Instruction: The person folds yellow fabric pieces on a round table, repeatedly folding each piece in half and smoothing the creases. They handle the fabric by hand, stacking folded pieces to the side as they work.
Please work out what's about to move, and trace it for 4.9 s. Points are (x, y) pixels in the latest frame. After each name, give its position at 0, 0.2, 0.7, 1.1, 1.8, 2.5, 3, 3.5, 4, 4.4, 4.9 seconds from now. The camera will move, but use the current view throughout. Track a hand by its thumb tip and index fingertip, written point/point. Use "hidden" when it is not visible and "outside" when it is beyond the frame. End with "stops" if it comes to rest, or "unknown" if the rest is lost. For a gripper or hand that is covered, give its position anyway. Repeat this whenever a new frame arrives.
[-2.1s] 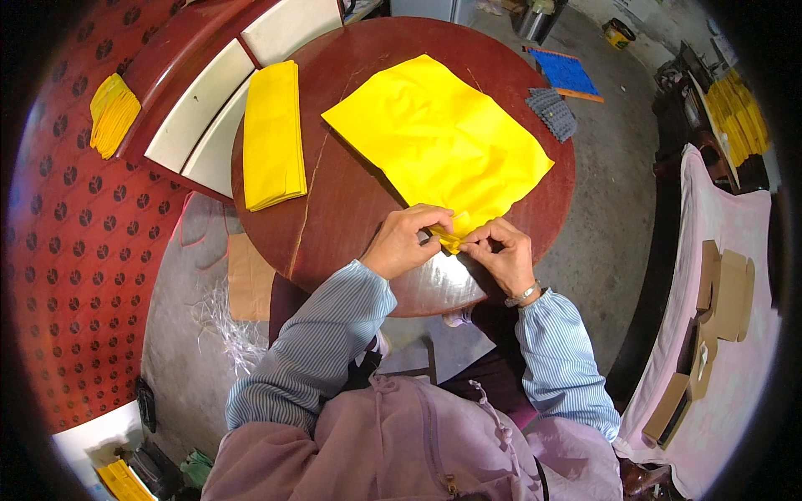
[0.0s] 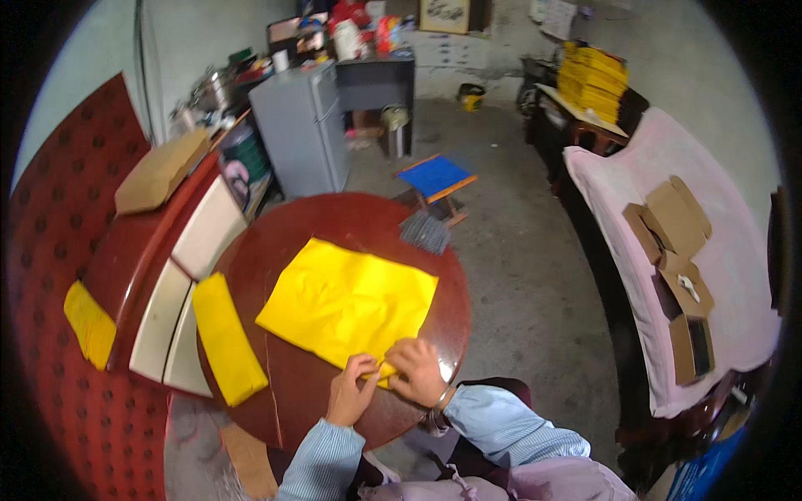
stack of yellow fabric sheets: (351, 301) (352, 303) (357, 304) (371, 325) (372, 322) (362, 311) stops
single yellow fabric piece: (350, 309) (348, 312) (352, 313) (367, 334) (369, 331) (367, 343) (367, 344) (370, 347) stops
left hand: (380, 372)/(369, 356) (339, 339)/(332, 319) (307, 303)/(277, 272) (314, 359)/(279, 329) (376, 370)/(386, 356) (285, 348)/(308, 354) (304, 371)/(292, 346) (309, 366)/(293, 350) (305, 365)/(286, 354) stops
right hand: (394, 373)/(392, 357) (390, 379)/(385, 365) (394, 372)/(381, 355) (436, 368)/(423, 360) (433, 358)/(418, 353) (434, 335)/(433, 328) (441, 333)/(438, 327) (449, 338)/(449, 329) (453, 345)/(454, 341) stops

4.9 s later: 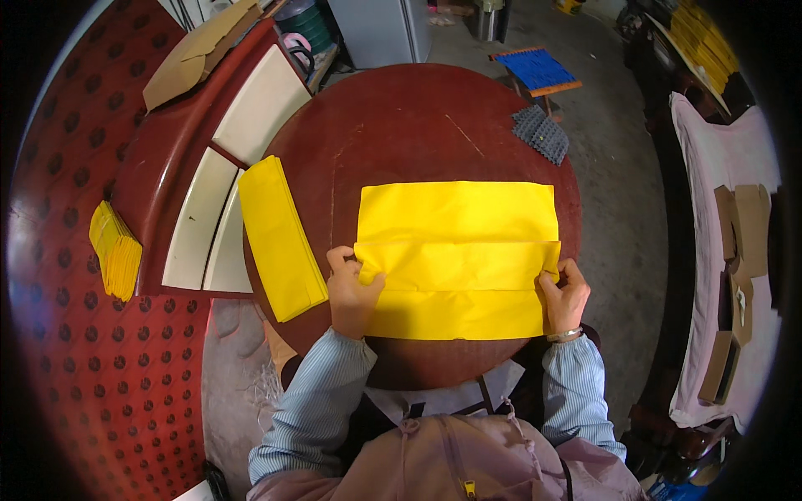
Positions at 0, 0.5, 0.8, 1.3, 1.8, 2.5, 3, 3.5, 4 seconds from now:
stack of yellow fabric sheets: (457, 220) (457, 220) (457, 220) (457, 220) (457, 220) (439, 180) (430, 163) (430, 184) (430, 184)
single yellow fabric piece: (457, 267) (460, 259) (459, 256) (460, 254) (459, 258) (435, 214) (423, 192) (419, 190) (442, 330)
left hand: (378, 275)/(352, 252) (406, 272)/(406, 242) (464, 259)/(419, 220) (450, 254)/(417, 218) (431, 267)/(388, 228) (396, 226)/(356, 197) (376, 212)/(363, 201) (416, 184)/(414, 180) (401, 314)/(411, 304)
right hand: (544, 274)/(552, 274) (538, 270)/(549, 266) (539, 267)/(549, 260) (444, 262)/(453, 228) (510, 274)/(524, 239) (490, 224)/(497, 193) (476, 198)/(484, 168) (476, 196)/(483, 166) (542, 261)/(541, 240)

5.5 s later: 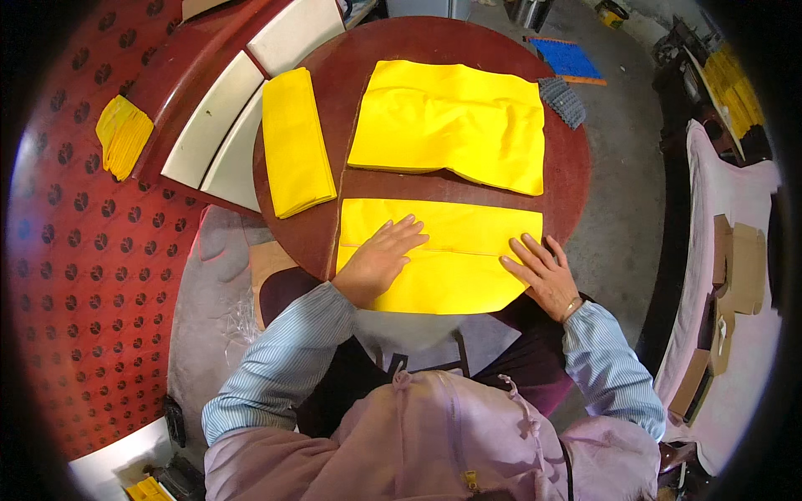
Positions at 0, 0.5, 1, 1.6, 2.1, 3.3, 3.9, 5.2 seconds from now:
single yellow fabric piece: (439, 256) (440, 254) (442, 252) (440, 233) (443, 236) (443, 240) (441, 236) (436, 235)
left hand: (406, 261)/(422, 237) (407, 257)/(424, 236) (392, 264)/(410, 246) (361, 264)/(347, 234) (362, 268)/(343, 230) (356, 270)/(342, 239) (351, 257)/(344, 248) (346, 251)/(332, 238)
right hand: (528, 282)/(505, 259) (531, 260)/(513, 238) (522, 276)/(508, 260) (532, 252)/(536, 247) (533, 258)/(548, 233) (527, 256)/(548, 229) (531, 255)/(538, 248) (534, 244)/(541, 231)

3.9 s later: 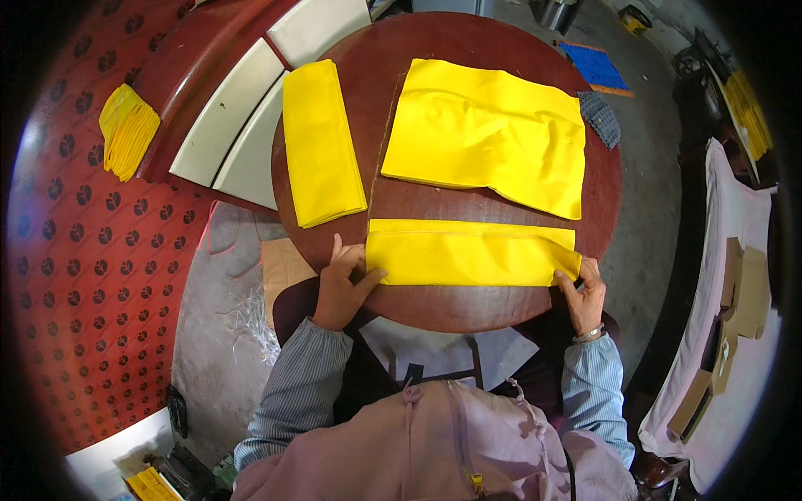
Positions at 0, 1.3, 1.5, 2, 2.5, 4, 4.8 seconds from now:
single yellow fabric piece: (472, 253) (468, 253) (469, 252) (469, 242) (474, 241) (483, 236) (481, 238)
left hand: (377, 270)/(370, 261) (372, 263)/(358, 250) (373, 259)/(367, 244) (439, 246)/(422, 210) (473, 248)/(439, 204) (457, 270)/(456, 250) (446, 270)/(441, 264)
right hand: (559, 275)/(566, 268) (563, 265)/(571, 253) (565, 262)/(571, 249) (560, 256)/(564, 243) (476, 261)/(488, 224) (494, 273)/(499, 246) (506, 275)/(514, 261)

